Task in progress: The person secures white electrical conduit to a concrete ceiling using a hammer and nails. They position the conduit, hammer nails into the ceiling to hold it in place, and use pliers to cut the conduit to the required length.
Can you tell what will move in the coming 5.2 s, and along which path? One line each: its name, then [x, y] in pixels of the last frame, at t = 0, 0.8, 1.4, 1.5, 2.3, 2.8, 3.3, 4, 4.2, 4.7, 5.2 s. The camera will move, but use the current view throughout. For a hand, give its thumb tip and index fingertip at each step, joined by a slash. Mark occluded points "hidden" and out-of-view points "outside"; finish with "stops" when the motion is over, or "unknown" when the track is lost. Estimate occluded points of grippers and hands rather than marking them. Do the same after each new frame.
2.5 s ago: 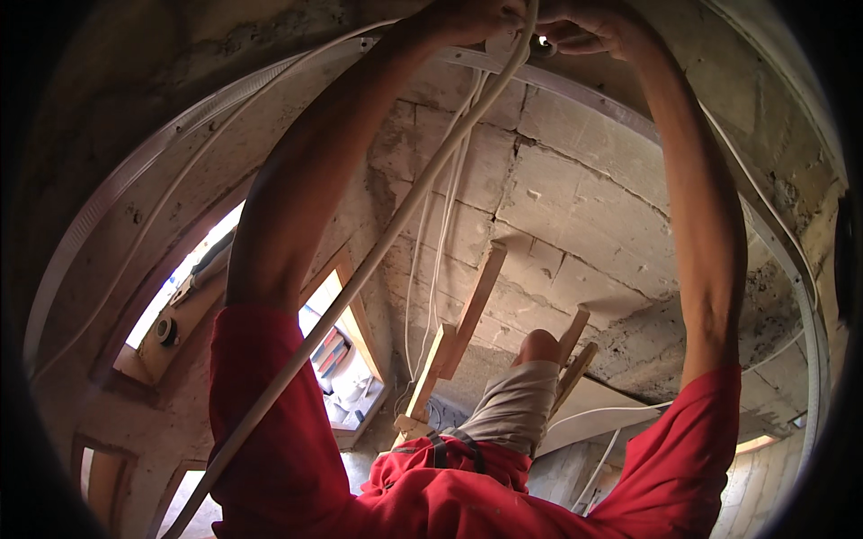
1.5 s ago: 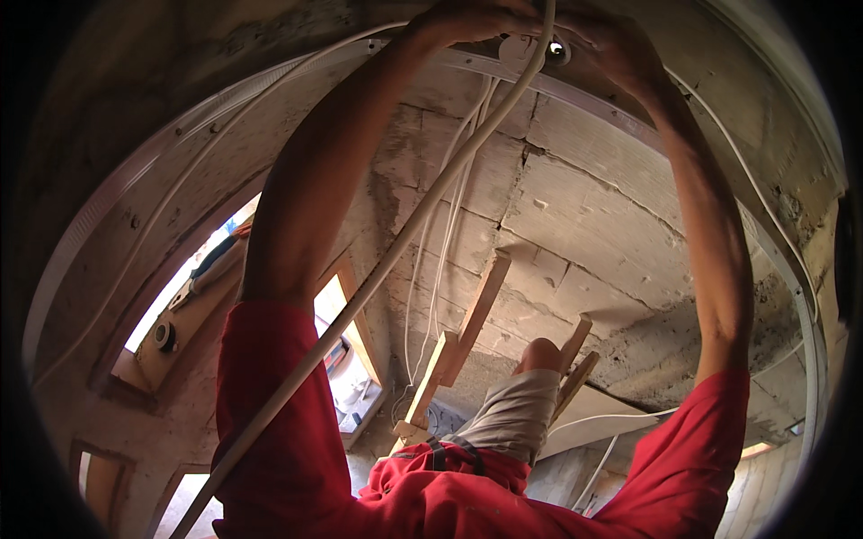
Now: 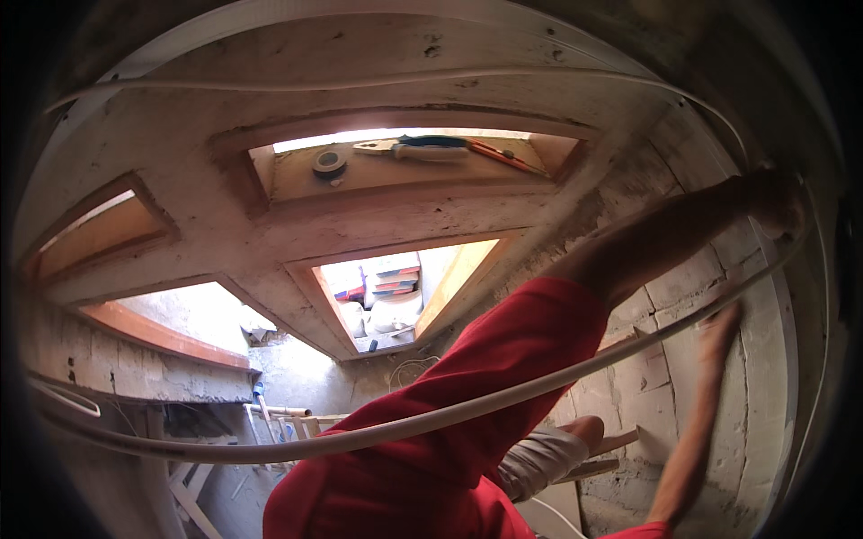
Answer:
blue and grey pliers: [415, 147] [387, 146] [404, 156] [427, 178] [820, 312] [819, 290] [816, 289] [820, 295] [821, 296] [820, 291] [812, 293]
right hand: [756, 283]/[747, 271] [493, 192]/[475, 191] [468, 185]/[447, 189] [480, 210]/[455, 214] [806, 339]/[828, 302] [814, 319]/[825, 279] [798, 310]/[807, 295] [808, 327]/[821, 283] [809, 327]/[823, 285] [811, 323]/[822, 281] [792, 315]/[807, 288]

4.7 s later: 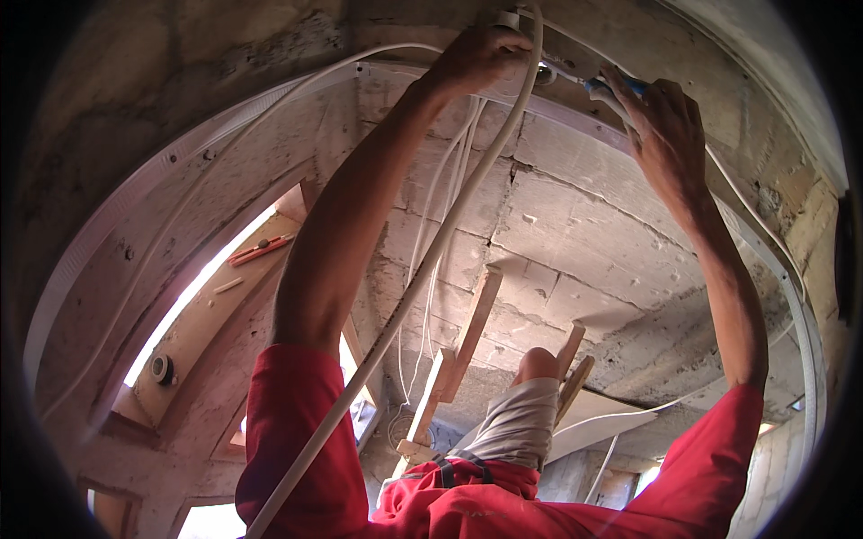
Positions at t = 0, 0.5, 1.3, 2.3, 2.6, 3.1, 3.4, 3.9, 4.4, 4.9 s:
blue and grey pliers: [601, 88] [597, 97] [590, 135] [556, 82] [550, 88] [550, 94] [548, 92] [532, 197] [260, 319] [184, 326]
left hand: [533, 61]/[534, 52] [530, 61]/[534, 54] [543, 65]/[543, 60] [549, 55]/[534, 39] [533, 60]/[532, 51] [543, 67]/[532, 57] [537, 61]/[534, 53] [526, 58]/[528, 42] [415, 325]/[401, 299] [181, 370]/[163, 361]
right hand: [637, 111]/[610, 70] [608, 126]/[604, 90] [616, 135]/[583, 123] [547, 99]/[568, 83] [533, 109]/[559, 82] [540, 114]/[569, 87] [536, 100]/[548, 99] [537, 203]/[518, 200] [290, 339]/[265, 307] [200, 318]/[183, 302]

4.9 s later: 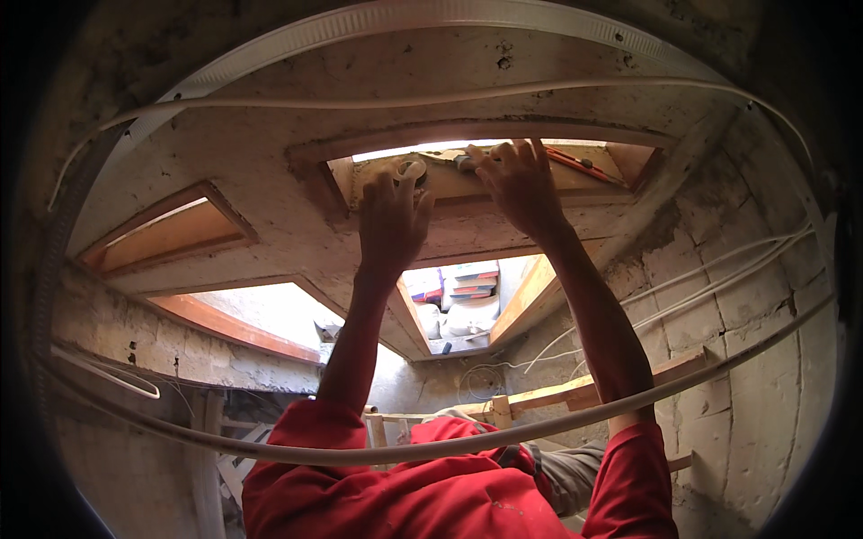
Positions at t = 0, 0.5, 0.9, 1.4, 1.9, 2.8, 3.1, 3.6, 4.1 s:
blue and grey pliers: [461, 162] [493, 162] stops
roll of black electrical tape: [411, 170] [487, 225] [628, 372] [644, 400] [636, 402] [648, 406] [648, 409] [690, 384] [697, 383]
left hand: [428, 192]/[415, 170] [482, 253]/[473, 234] [603, 396]/[613, 374] [640, 394]/[646, 381] [633, 380]/[638, 395] [644, 401]/[634, 397] [640, 392]/[634, 397] [675, 380]/[672, 389] [696, 355]/[691, 362]
right hand: [484, 169]/[480, 144] [584, 357]/[589, 341] [617, 384]/[641, 371] [622, 414]/[658, 398] [620, 421]/[652, 405] [646, 410]/[657, 409] [642, 413]/[652, 404] [663, 395]/[695, 390] [691, 392]/[708, 374]

